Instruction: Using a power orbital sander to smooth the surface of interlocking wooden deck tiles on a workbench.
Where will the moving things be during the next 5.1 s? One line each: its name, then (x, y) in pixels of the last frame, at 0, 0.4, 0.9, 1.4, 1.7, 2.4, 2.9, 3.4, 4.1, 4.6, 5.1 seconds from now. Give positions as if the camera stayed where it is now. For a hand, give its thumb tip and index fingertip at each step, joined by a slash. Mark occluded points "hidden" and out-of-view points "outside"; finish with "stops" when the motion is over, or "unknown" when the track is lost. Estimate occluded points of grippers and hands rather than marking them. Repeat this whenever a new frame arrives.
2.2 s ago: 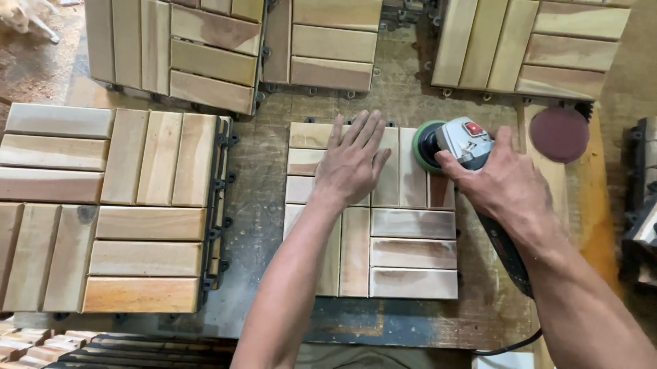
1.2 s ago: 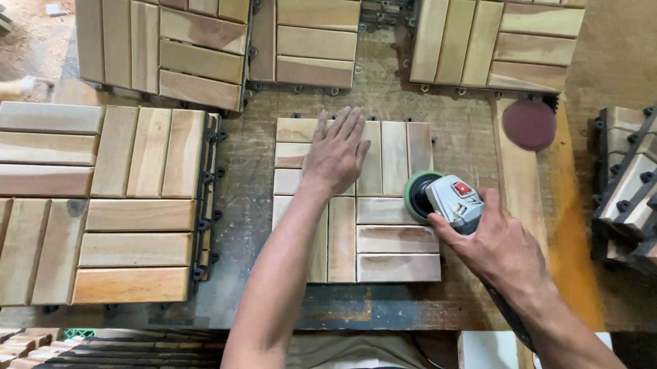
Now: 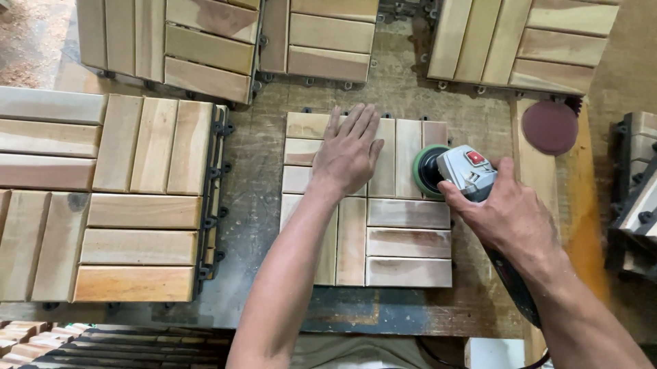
corded power sander with green pad: (471, 175) (469, 155) (463, 131) (473, 116) (465, 133) (472, 178) (475, 231) (458, 211) (434, 151) (430, 124) (456, 118)
left hand: (384, 142)/(378, 112) (384, 142)/(379, 113) (385, 143)/(378, 114) (384, 143)/(379, 114) (384, 143)/(379, 113) (384, 141)/(379, 113) (384, 142)/(379, 113) (386, 141)/(379, 112) (383, 127)/(366, 101) (380, 131)/(370, 106) (382, 130)/(369, 108)
right hand: (444, 181)/(492, 170) (443, 159)/(494, 158) (437, 136)/(489, 128) (444, 119)/(498, 116) (437, 138)/(491, 129) (447, 184)/(503, 166) (452, 244)/(498, 219) (434, 226)/(481, 202) (413, 164)/(457, 141) (404, 132)/(465, 104) (429, 123)/(481, 113)

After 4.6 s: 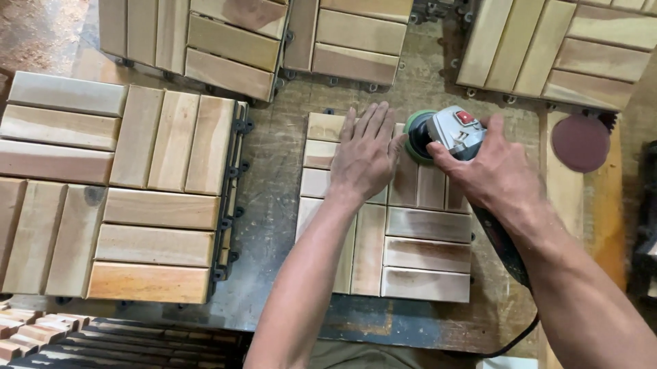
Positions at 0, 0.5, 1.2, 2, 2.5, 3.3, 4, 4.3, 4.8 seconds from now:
corded power sander with green pad: (459, 135) (487, 130) (475, 127) (447, 136) (435, 146) (445, 193) (441, 210) (430, 203) (448, 186)
left hand: (404, 138)/(394, 111) (406, 137)/(393, 113) (404, 137)/(393, 113) (406, 132)/(390, 107) (389, 123)/(383, 99) (394, 126)/(386, 106) (392, 125)/(383, 105) (382, 122)/(381, 101) (383, 121)/(381, 101)
right hand: (432, 143)/(496, 116) (459, 134)/(514, 127) (451, 124)/(499, 124) (424, 139)/(470, 128) (412, 151)/(459, 138) (422, 204)/(466, 187) (422, 227)/(465, 200) (407, 221)/(457, 195) (425, 206)/(470, 180)

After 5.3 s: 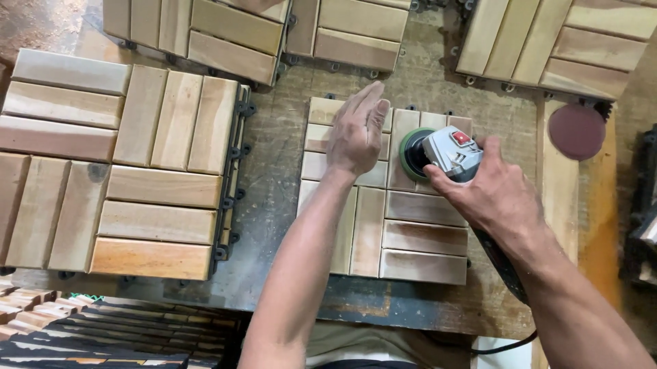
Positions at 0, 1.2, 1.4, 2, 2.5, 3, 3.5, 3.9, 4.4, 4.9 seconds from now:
corded power sander with green pad: (455, 156) (442, 103) (475, 112) (484, 115) (441, 117) (442, 151) (439, 187) (431, 205) (440, 218) (469, 222)
left hand: (383, 105)/(381, 85) (381, 104)/(373, 82) (405, 121)/(389, 93) (440, 253)/(435, 189) (444, 287)/(435, 225) (374, 216)/(349, 173) (364, 178)/(353, 137) (362, 177)/(352, 138) (365, 177)/(352, 137) (371, 192)/(352, 141)
right hand: (430, 167)/(482, 148) (422, 117)/(466, 98) (453, 120)/(501, 106) (457, 122)/(518, 103) (418, 128)/(471, 108) (419, 161)/(477, 127) (419, 201)/(464, 182) (409, 220)/(454, 195) (419, 236)/(465, 207) (445, 237)/(494, 213)

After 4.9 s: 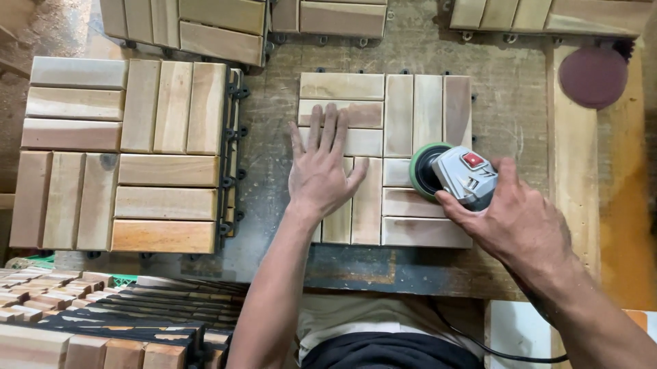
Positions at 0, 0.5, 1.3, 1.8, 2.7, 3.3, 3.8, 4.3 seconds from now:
corded power sander with green pad: (467, 179) (477, 174) (470, 167) (472, 162) (427, 188) (432, 222) (431, 230) (425, 242)
left hand: (368, 161)/(343, 110) (379, 176)/(359, 120) (389, 76)/(376, 55) (387, 155)/(387, 118) (362, 234)/(340, 196) (340, 220)/(348, 207) (342, 213)/(344, 206) (343, 209)/(341, 195)
right hand: (441, 196)/(495, 169) (451, 190)/(508, 167) (443, 186)/(504, 162) (445, 176)/(505, 153) (407, 212)/(451, 174) (413, 247)/(455, 203) (412, 258)/(453, 207) (407, 270)/(450, 220)

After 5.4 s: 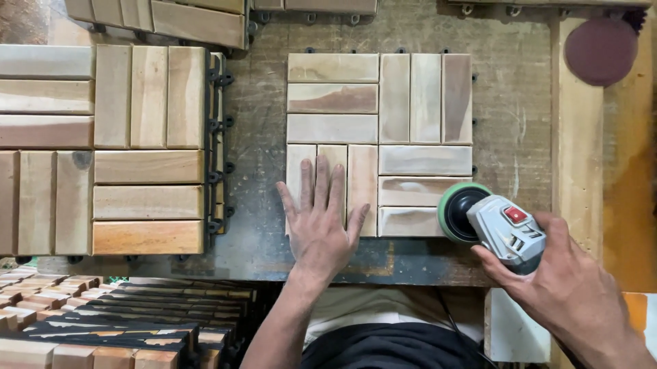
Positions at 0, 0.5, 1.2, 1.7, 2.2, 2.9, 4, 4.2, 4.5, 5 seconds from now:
corded power sander with green pad: (509, 235) (484, 214) (447, 207) (424, 218) (469, 219) (513, 179) (437, 159) (420, 175) (451, 190) (478, 155)
left hand: (370, 204)/(339, 164) (368, 202)/(338, 164) (358, 202)/(337, 164) (355, 206)/(332, 164) (357, 205)/(336, 165) (362, 205)/(337, 167) (371, 208)/(332, 163) (367, 212)/(326, 163) (363, 221)/(319, 165) (357, 195)/(313, 155)
right hand: (480, 261)/(541, 222) (456, 229)/(512, 202) (423, 226)/(473, 188) (405, 246)/(447, 195) (446, 235)/(496, 203) (485, 187)/(541, 167) (412, 181)/(463, 145) (398, 199)/(444, 160) (427, 216)/(477, 172) (446, 175)/(512, 140)

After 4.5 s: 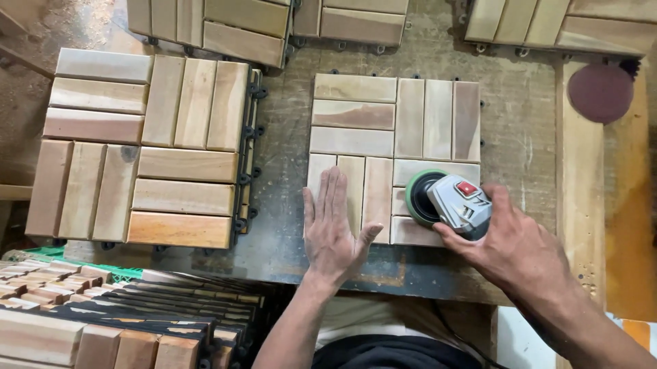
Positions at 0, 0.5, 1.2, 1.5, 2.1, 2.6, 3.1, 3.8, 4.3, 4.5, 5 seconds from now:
corded power sander with green pad: (462, 207) (488, 177) (473, 95) (423, 83) (346, 74) (334, 65) (362, 67) (402, 73) (410, 74) (408, 76) (394, 68)
left hand: (380, 229)/(342, 175) (374, 206)/(335, 166) (362, 161)/(336, 127) (370, 160)/(341, 137) (340, 154)/(302, 125) (341, 154)/(305, 126) (352, 152)/(310, 127) (359, 156)/(316, 130) (357, 155)/(317, 130) (358, 155)/(317, 130) (353, 154)/(311, 127)
right hand: (439, 229)/(486, 193) (459, 192)/(519, 166) (441, 108)/(507, 82) (400, 101)/(453, 77) (324, 97)/(373, 69) (315, 86)/(360, 59) (340, 89)/(387, 61) (381, 90)/(431, 67) (388, 91)/(438, 68) (386, 91)/(437, 66) (372, 69)/(420, 56)

